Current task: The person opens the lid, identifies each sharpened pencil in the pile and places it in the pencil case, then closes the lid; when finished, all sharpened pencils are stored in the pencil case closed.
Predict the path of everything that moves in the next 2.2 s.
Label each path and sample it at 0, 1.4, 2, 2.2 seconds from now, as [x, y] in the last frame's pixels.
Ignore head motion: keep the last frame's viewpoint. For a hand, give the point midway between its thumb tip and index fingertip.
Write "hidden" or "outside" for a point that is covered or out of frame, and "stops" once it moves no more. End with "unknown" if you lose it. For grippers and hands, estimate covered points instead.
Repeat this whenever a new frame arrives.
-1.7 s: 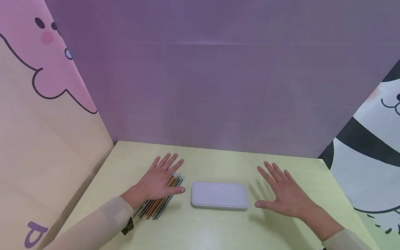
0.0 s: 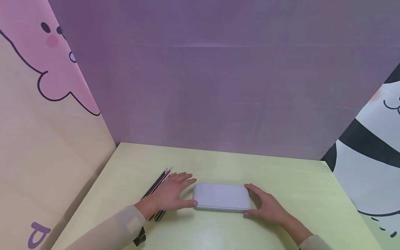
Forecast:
left hand: [204, 188] [228, 193] [223, 196] [224, 194]

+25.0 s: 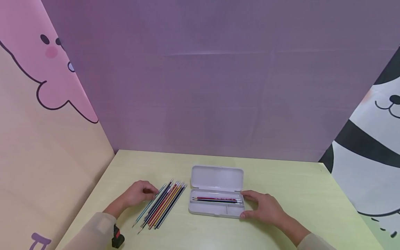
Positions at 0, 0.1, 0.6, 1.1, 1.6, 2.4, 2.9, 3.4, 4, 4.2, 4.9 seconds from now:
teal pencil: [149, 206] [149, 206] [149, 203] [149, 198] [154, 191] [208, 191] [218, 197] stops
left hand: [166, 192] [166, 193] [167, 193] [165, 191] [171, 183] [219, 188] [226, 195] [227, 196] [223, 194] [218, 189] [173, 188]

